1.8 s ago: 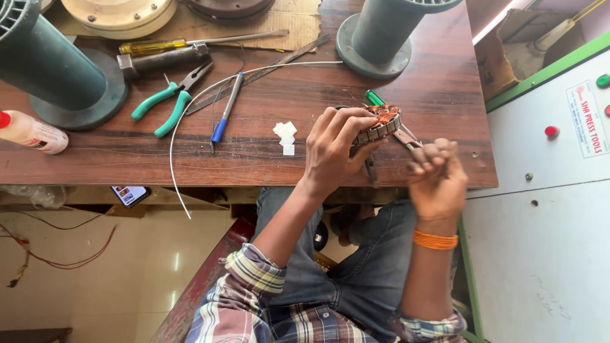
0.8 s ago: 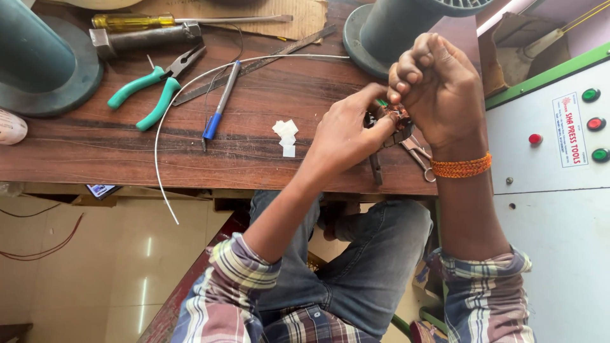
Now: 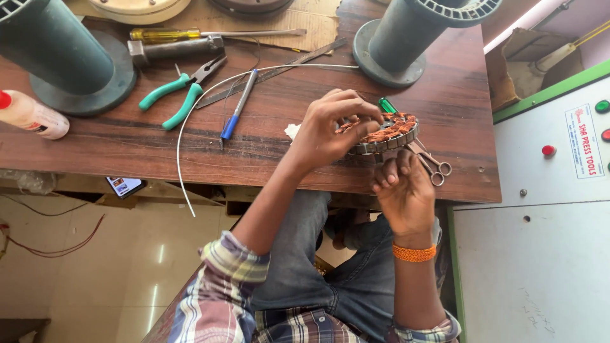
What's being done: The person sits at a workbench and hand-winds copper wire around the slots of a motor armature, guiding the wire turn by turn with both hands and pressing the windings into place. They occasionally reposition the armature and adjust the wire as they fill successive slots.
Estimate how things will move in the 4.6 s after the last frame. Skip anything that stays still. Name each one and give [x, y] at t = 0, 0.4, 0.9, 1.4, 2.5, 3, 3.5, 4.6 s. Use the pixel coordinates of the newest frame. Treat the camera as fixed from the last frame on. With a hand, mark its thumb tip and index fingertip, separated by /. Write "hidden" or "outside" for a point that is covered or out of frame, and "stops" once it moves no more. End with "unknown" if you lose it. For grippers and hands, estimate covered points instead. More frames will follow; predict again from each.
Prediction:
left hand: [378, 130]/[382, 114] [397, 151]/[393, 127] [392, 153]/[390, 129] [397, 124]/[387, 106] [401, 152]/[400, 127] [398, 149]/[397, 129] [400, 122]/[402, 106] [403, 150]/[397, 130]
right hand: [420, 156]/[408, 171] [473, 147]/[457, 164] [465, 90]/[445, 121] [431, 58]/[417, 83] [466, 146]/[451, 163] [458, 82]/[444, 110] [456, 64]/[441, 95] [491, 132]/[476, 154]

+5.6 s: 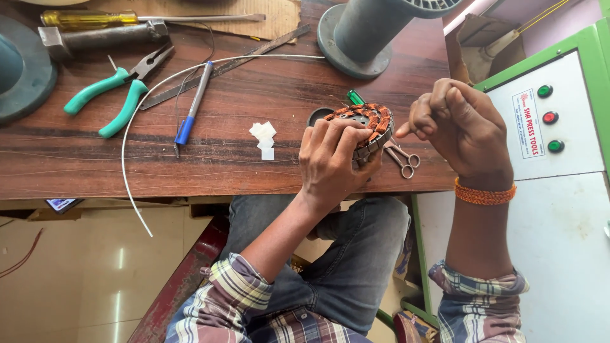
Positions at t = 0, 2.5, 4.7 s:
copper-wound motor armature: [360, 129] [381, 117] [345, 113]
left hand: [377, 145]/[367, 132] [390, 110]/[397, 96] [343, 157]/[340, 137]

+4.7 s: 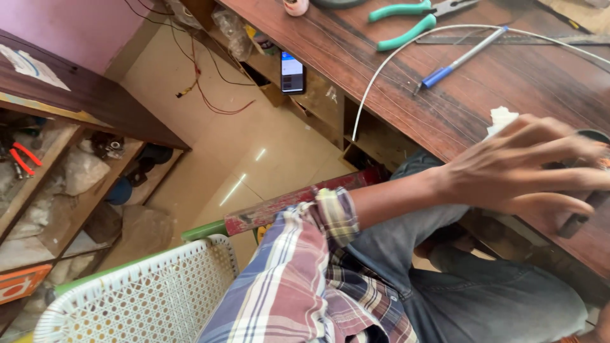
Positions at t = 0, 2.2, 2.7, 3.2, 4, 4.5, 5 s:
copper-wound motor armature: [599, 167] hidden [550, 173] [550, 173] [550, 173] [565, 175] outside
left hand: [569, 206]/[592, 183] [265, 66]/[259, 28] [260, 74]/[250, 53] [289, 81]/[289, 68] [451, 172]/[465, 174] [584, 196]/outside outside

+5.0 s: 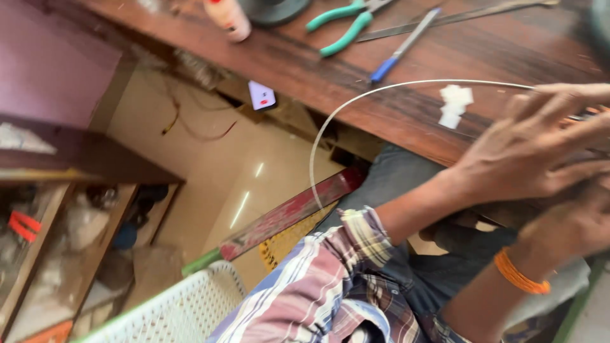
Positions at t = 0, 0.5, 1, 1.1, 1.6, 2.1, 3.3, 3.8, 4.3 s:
copper-wound motor armature: [583, 116] [604, 135] [575, 140] [576, 138] [582, 135] [567, 136] [577, 134] [578, 137] [599, 128]
left hand: [601, 168]/outside [585, 161]/[603, 124] [571, 161]/[599, 129] [572, 162]/[598, 129] [598, 150]/[589, 122] outside [593, 163]/[595, 131] [582, 166]/[591, 132] [597, 181]/outside
right hand: [587, 180]/[582, 170] outside outside outside outside outside outside outside outside

